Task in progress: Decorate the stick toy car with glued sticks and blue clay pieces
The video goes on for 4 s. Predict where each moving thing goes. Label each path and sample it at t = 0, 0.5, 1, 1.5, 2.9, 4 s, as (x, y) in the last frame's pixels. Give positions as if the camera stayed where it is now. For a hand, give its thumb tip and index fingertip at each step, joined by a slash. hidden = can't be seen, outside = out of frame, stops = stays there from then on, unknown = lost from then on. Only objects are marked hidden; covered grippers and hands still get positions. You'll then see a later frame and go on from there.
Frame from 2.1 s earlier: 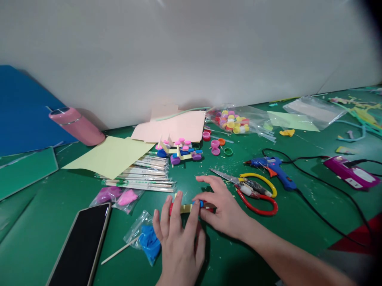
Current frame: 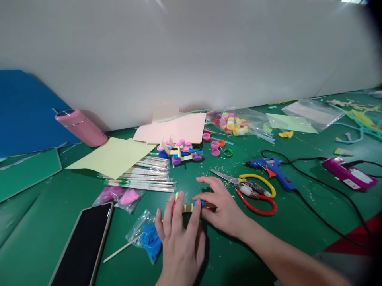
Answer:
left hand: (200, 224)/(200, 204) (201, 224)/(202, 204) (180, 230)/(178, 209) (183, 232)/(183, 209) (184, 230)/(185, 209) (201, 222)/(200, 204)

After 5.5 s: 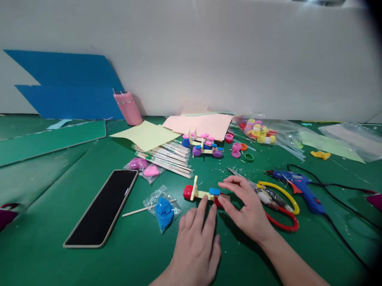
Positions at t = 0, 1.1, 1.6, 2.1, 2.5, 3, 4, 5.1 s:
left hand: (212, 235)/(216, 208) (217, 227)/(217, 202) (215, 226)/(218, 201) (215, 226)/(218, 201) (212, 226)/(218, 201) (214, 225)/(218, 200) (214, 224)/(216, 203) (211, 226)/(220, 208)
right hand: (222, 199)/(218, 186) (215, 194)/(210, 187) (216, 196)/(211, 185) (218, 197)/(211, 186) (221, 198)/(211, 187) (222, 199)/(212, 188) (213, 196)/(208, 187) (248, 178)/(245, 191)

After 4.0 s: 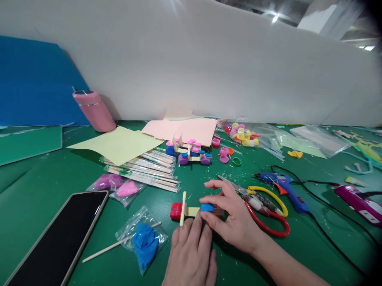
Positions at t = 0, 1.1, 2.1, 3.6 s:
left hand: (209, 246)/(210, 221) (206, 252)/(215, 229) outside unknown
right hand: (206, 214)/(199, 204) (242, 188)/(239, 203) (244, 197)/(247, 215) (234, 282)/(217, 259)

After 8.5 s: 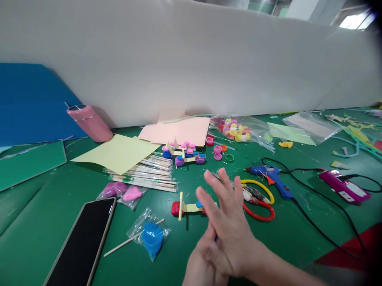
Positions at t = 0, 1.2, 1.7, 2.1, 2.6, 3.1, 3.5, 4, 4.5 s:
right hand: (194, 251)/(193, 197) (213, 249)/(209, 228) (211, 255)/(206, 229) (215, 252)/(209, 222) (213, 250)/(208, 226) (217, 258)/(208, 227) (220, 252)/(210, 232) (216, 253)/(207, 237) (216, 252)/(207, 238)

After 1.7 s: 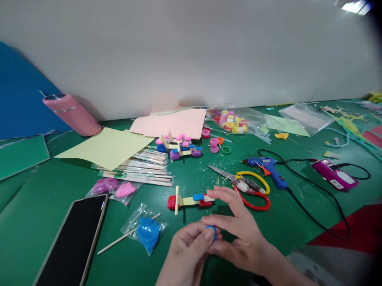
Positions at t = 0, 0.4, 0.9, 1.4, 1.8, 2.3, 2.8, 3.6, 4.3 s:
small blue clay lump: (211, 233) (209, 227) (211, 228) (212, 233) (216, 235) (212, 235) (211, 235) (218, 245) (216, 246)
left hand: (217, 231)/(218, 235) (212, 225)/(213, 222) (215, 226)/(216, 227) (220, 232)/(223, 233) (222, 234)/(224, 235) (223, 235)/(225, 237) (221, 234)/(224, 242) (223, 248)/(223, 253) (225, 252)/(224, 258)
right hand: (208, 248)/(203, 223) (212, 245)/(206, 216) (210, 243)/(205, 219) (214, 251)/(205, 221) (217, 244)/(207, 226) (213, 245)/(204, 231) (213, 245)/(204, 231) (220, 272)/(209, 241) (214, 276)/(205, 249)

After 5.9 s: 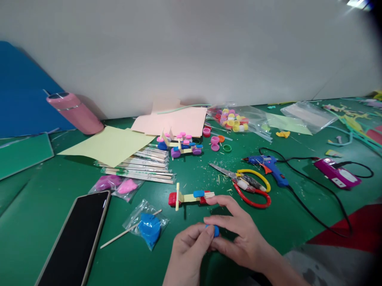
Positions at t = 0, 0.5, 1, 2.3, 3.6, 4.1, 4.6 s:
small blue clay lump: (213, 230) (210, 233) (212, 232) (213, 241) (212, 229) (211, 233) (211, 232)
left hand: (216, 228)/(219, 235) (221, 232)/(226, 243) (219, 231)/(223, 245) (222, 240)/(224, 246) (220, 233)/(221, 230) (219, 230)/(222, 240) (218, 234)/(221, 245)
right hand: (212, 243)/(204, 223) (212, 246)/(202, 230) (212, 241)/(203, 228) (214, 261)/(201, 238) (214, 238)/(204, 222) (211, 241)/(200, 224) (211, 242)/(200, 224)

